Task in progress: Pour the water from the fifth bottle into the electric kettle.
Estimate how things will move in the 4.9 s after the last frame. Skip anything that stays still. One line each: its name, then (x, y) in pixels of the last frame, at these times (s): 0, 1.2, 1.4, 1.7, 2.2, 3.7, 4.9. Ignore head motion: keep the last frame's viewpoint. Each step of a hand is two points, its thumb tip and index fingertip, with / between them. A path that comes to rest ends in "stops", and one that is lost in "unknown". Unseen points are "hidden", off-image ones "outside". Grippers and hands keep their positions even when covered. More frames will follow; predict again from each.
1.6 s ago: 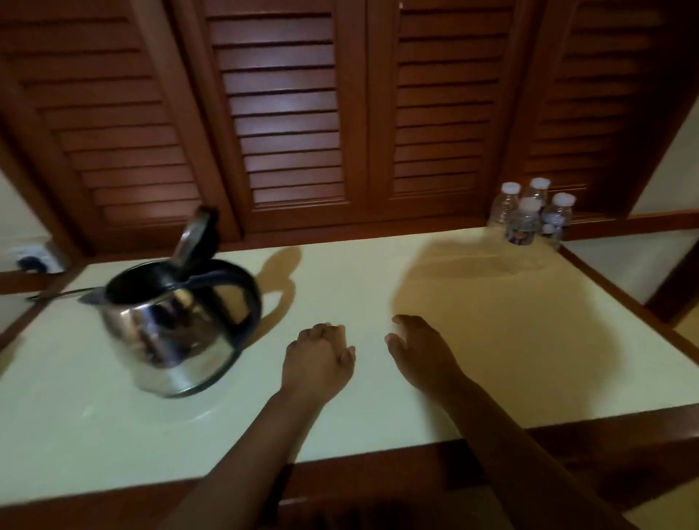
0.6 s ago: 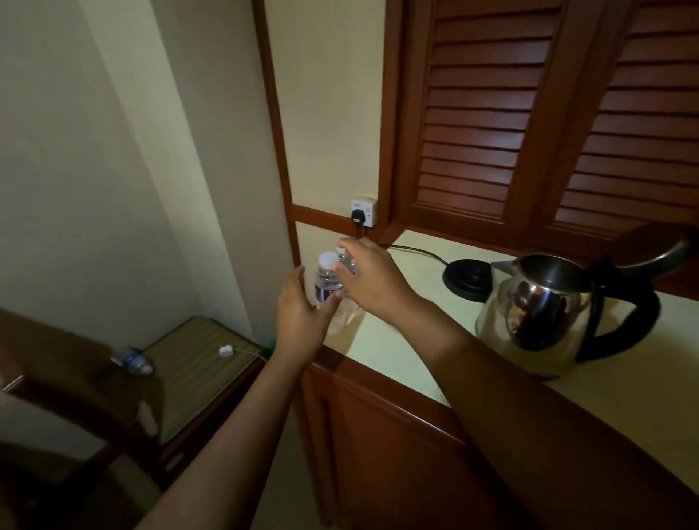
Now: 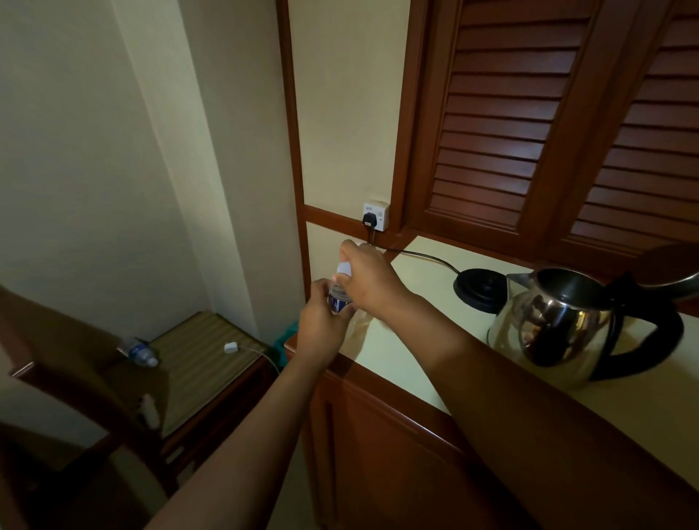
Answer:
small plastic water bottle: (340, 299) (471, 311) (484, 310) (484, 313) (501, 329) (501, 252) (522, 231)
white bottle cap: (344, 269) (497, 267) (510, 270) (519, 268) hidden hidden hidden
left hand: (356, 302)/(335, 280) (497, 316)/(478, 283) (510, 320)/(495, 287) (517, 320)/(502, 288) (527, 340)/(514, 306) (513, 266)/(526, 238) (529, 250)/(578, 226)
right hand: (335, 271)/(340, 257) (479, 267)/(498, 277) (511, 271)/(493, 263) (500, 269)/(506, 266) (615, 410)/(633, 406) (603, 426)/(624, 407) (601, 426)/(618, 410)

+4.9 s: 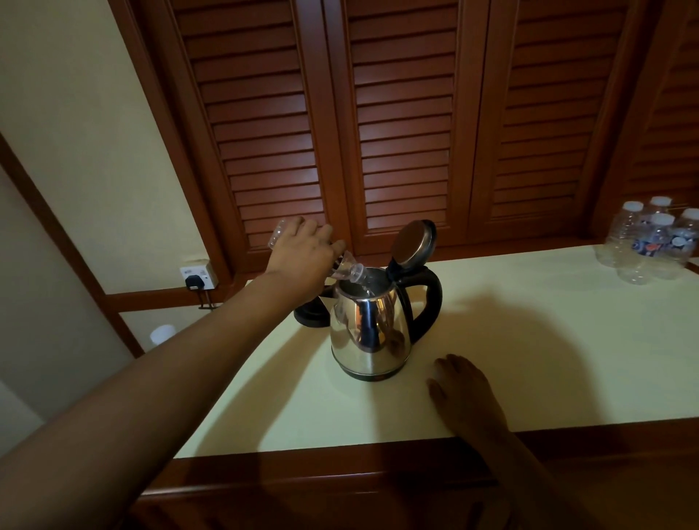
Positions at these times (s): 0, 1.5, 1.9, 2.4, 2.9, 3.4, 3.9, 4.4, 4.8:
small plastic water bottle: (315, 251) (339, 343) (352, 352) (355, 352) (400, 356) (507, 334) (678, 275) stops
white bottle cap: hidden hidden (346, 330) (346, 333) (437, 322) (528, 311) outside outside outside
left hand: (320, 268)/(345, 235) (356, 357)/(338, 326) (360, 369)/(344, 339) (362, 368)/(339, 336) (404, 382)/(379, 341) (496, 365)/(472, 320) (628, 304)/(601, 281) (648, 301)/(611, 285) (647, 300)/(612, 281)
right hand: (429, 376)/(435, 355) (380, 311)/(377, 298) (360, 325)/(347, 314) (347, 328)/(358, 331) (394, 315)/(416, 354) (509, 326)/(514, 323) outside outside outside

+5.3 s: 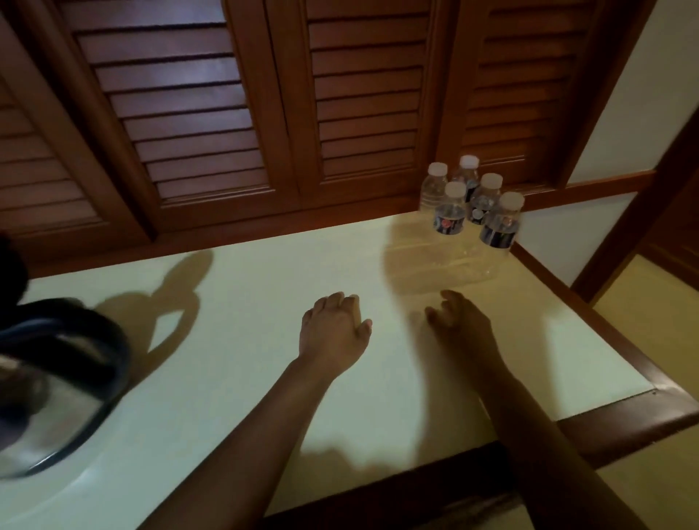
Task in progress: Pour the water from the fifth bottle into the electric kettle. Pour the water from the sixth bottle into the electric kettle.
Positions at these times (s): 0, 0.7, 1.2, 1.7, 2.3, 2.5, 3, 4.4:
left hand: (366, 318)/(355, 297) outside outside outside outside outside outside outside
right hand: (427, 305)/(442, 289) outside outside outside outside outside outside (95, 455)/(140, 412)

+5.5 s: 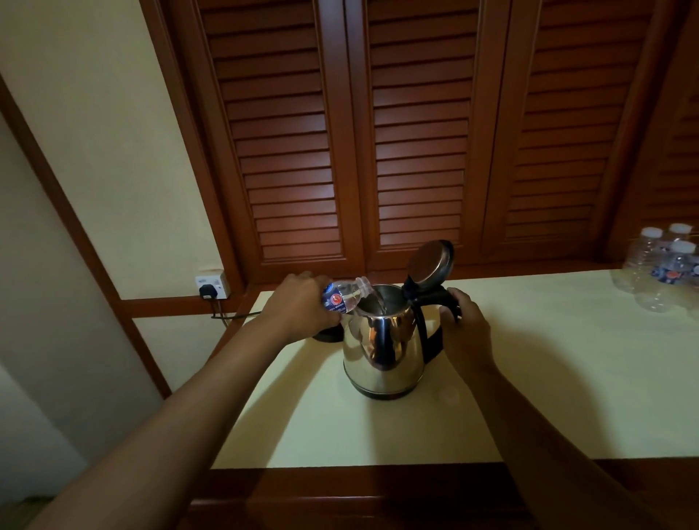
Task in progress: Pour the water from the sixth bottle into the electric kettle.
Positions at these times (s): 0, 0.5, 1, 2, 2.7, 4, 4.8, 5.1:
small plastic water bottle: (328, 297) (325, 294) (326, 276) (345, 258) (347, 345) (373, 374) stops
left hand: (342, 314)/(334, 286) (336, 305)/(336, 271) (334, 288)/(349, 261) (353, 271)/(382, 246) (369, 355)/(348, 324) (384, 385)/(364, 348) (388, 384)/(368, 345) (388, 382)/(373, 345)
right hand: (442, 303)/(440, 293) (446, 304)/(442, 292) (444, 304)/(441, 291) (442, 302)/(438, 292) (442, 376)/(445, 354) (376, 337)/(391, 344) (382, 342)/(392, 345) (382, 337)/(377, 337)

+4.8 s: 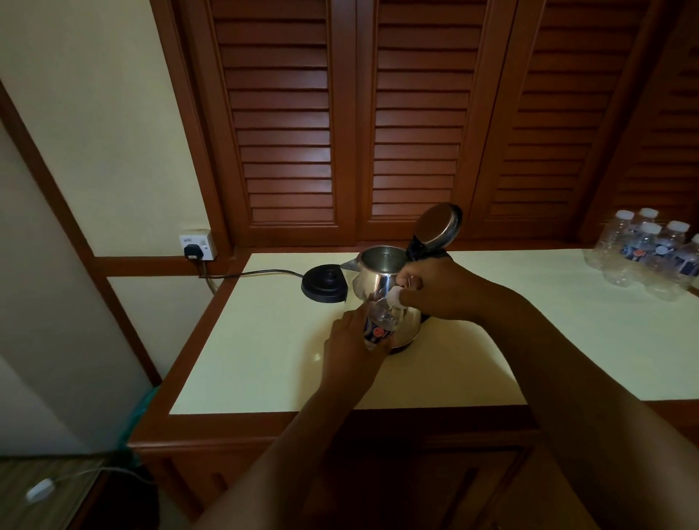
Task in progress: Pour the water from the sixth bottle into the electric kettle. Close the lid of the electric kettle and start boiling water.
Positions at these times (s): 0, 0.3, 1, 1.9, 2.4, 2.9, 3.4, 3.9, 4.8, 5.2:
small plastic water bottle: (379, 327) (381, 324) (394, 319) (547, 300) (651, 288) (636, 279) (645, 277) stops
white bottle cap: (395, 295) (399, 291) hidden (585, 264) outside (679, 245) (683, 243) (683, 243) hidden hidden
left hand: (392, 336)/(374, 301) (394, 334)/(379, 301) (410, 329)/(391, 290) (590, 309)/(566, 278) (628, 303)/(599, 285) (617, 307)/(589, 288) (569, 299)/(551, 298) (395, 295)/(388, 287) (386, 305)/(362, 275) (390, 310)/(358, 272)
right hand: (393, 295)/(402, 299) (394, 290)/(388, 291) (405, 284)/(440, 298) (579, 278)/(579, 268) (687, 267)/(692, 263) (664, 263)/(674, 256) (633, 255)/(642, 246) (456, 258)/(453, 245) (395, 264)/(387, 236) (457, 245)/(456, 235)

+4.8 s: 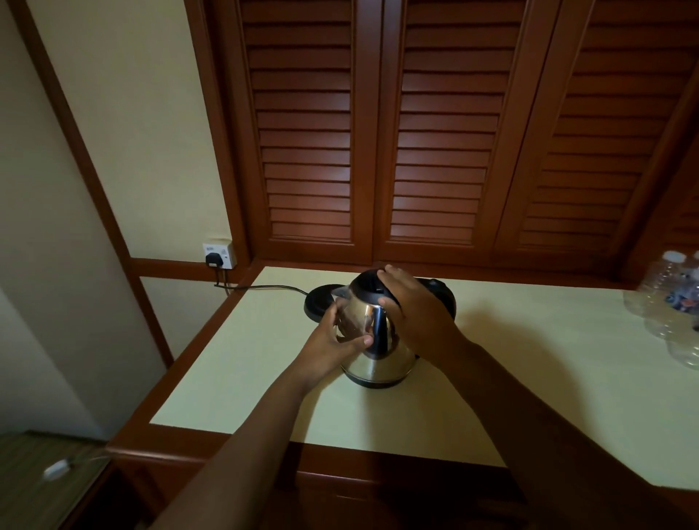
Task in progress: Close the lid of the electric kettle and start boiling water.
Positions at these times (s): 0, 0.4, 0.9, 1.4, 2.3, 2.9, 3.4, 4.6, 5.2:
stainless steel electric kettle: (378, 331) (379, 328) (377, 331) (359, 323) (336, 275) stops
left hand: (373, 338)/(354, 303) (375, 344)/(350, 299) (376, 344)/(356, 306) (357, 325)/(345, 299) (313, 269)/(311, 250) (318, 265)/(317, 248) (320, 273)/(317, 249) (329, 279)/(317, 258) (325, 281)/(316, 271)
right hand: (384, 296)/(381, 266) (455, 281)/(458, 270) (441, 287)/(433, 306) (418, 269)/(410, 283) (374, 230)/(370, 238) (377, 229)/(373, 238) (375, 233)/(371, 246) (379, 257)/(376, 226) (366, 257)/(377, 226)

